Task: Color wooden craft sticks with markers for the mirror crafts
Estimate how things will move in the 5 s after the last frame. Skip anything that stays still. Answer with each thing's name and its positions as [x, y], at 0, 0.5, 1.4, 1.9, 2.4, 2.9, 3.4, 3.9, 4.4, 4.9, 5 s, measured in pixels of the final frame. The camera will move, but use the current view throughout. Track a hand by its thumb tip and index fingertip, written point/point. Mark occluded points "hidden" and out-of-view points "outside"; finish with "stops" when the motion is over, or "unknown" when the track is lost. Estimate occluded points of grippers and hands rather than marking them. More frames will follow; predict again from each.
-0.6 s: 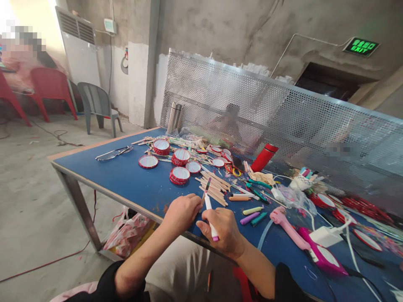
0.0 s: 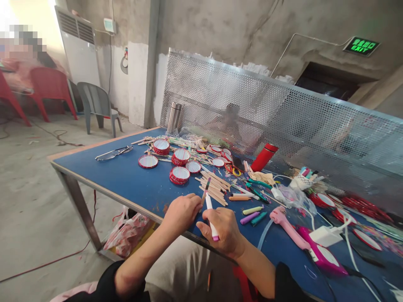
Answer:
right hand: [199, 223]/[203, 223] [200, 223]/[203, 223] [204, 216]/[202, 212] [208, 214]/[205, 207] [208, 213]/[205, 213] [209, 212]/[207, 212] [208, 211]/[207, 210] [207, 213]/[207, 210] [207, 214]/[207, 211] stops

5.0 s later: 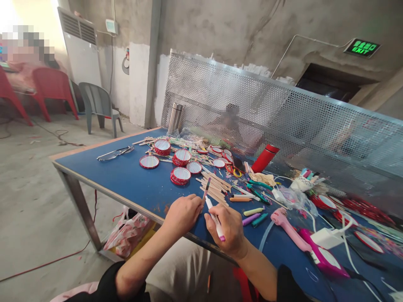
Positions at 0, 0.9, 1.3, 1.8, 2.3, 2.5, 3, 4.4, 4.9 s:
white marker with pink end: [215, 219] [217, 218] [216, 218] [216, 219] [219, 212] [216, 209] [232, 198] [241, 195] [241, 195]
colored wooden craft stick: [206, 191] [205, 192] [205, 192] [206, 191] [206, 194] [201, 187] [199, 186] [204, 188] [206, 194]
right hand: [209, 216]/[208, 215] [211, 214]/[209, 215] [210, 214]/[209, 215] [211, 215]/[209, 216] [208, 212]/[210, 206] [213, 207]/[210, 203] [236, 203]/[227, 193] [260, 202]/[254, 203] [284, 225]/[283, 227]

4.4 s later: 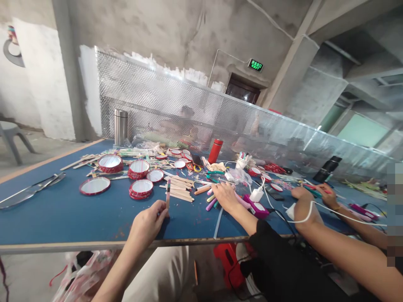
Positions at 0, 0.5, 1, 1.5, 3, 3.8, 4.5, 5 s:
colored wooden craft stick: [168, 193] [172, 197] stops
right hand: [217, 187]/[213, 189] [233, 197]/[233, 199] [235, 205]/[237, 215] [236, 207]/[238, 217] [234, 209]/[238, 220] [238, 209]/[239, 220] [216, 236]/[213, 234] [226, 237]/[222, 232]

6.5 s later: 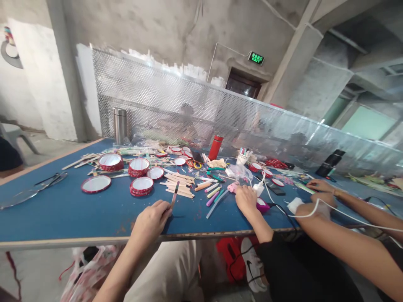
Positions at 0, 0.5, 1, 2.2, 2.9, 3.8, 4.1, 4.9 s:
colored wooden craft stick: [174, 195] [175, 196] [171, 193] [164, 198] [162, 199] [174, 198] [176, 197] [175, 193]
pink hot glue gun with glue stick: [236, 189] [233, 190] [234, 187] [181, 185] [182, 186] [214, 175] [208, 185] [203, 200]
right hand: [240, 193]/[238, 191] [238, 195]/[237, 192] [238, 192]/[239, 191] [183, 191]/[187, 187] [184, 193]/[187, 191] [215, 175]/[209, 177] [204, 188]/[202, 187] [194, 204]/[195, 209]

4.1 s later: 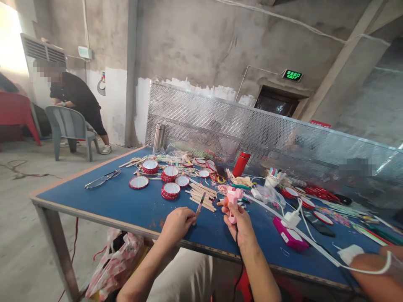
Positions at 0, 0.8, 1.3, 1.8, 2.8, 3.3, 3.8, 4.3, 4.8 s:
pink hot glue gun with glue stick: [232, 200] [227, 214] [225, 213] [225, 215] [268, 211] [260, 217] [258, 209] hidden hidden
right hand: [228, 202]/[226, 202] [217, 216]/[217, 222] [216, 218]/[216, 223] [214, 221]/[215, 224] [257, 215]/[261, 217] [262, 221]/[265, 218] [255, 213]/[257, 207] [247, 205]/[246, 208] unknown

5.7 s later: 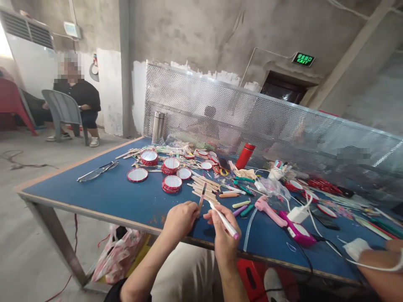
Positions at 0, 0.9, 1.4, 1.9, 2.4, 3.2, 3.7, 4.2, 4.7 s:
white marker with pink end: [223, 219] [217, 218] [217, 219] [217, 219] [219, 208] [219, 207] [249, 216] [257, 222] [256, 222]
right hand: [216, 210]/[214, 207] [214, 211]/[210, 209] [214, 212]/[210, 210] [214, 213]/[210, 210] [217, 203]/[215, 198] [217, 202]/[215, 198] [255, 219]/[243, 208] [264, 218]/[256, 215] [265, 219]/[261, 221]

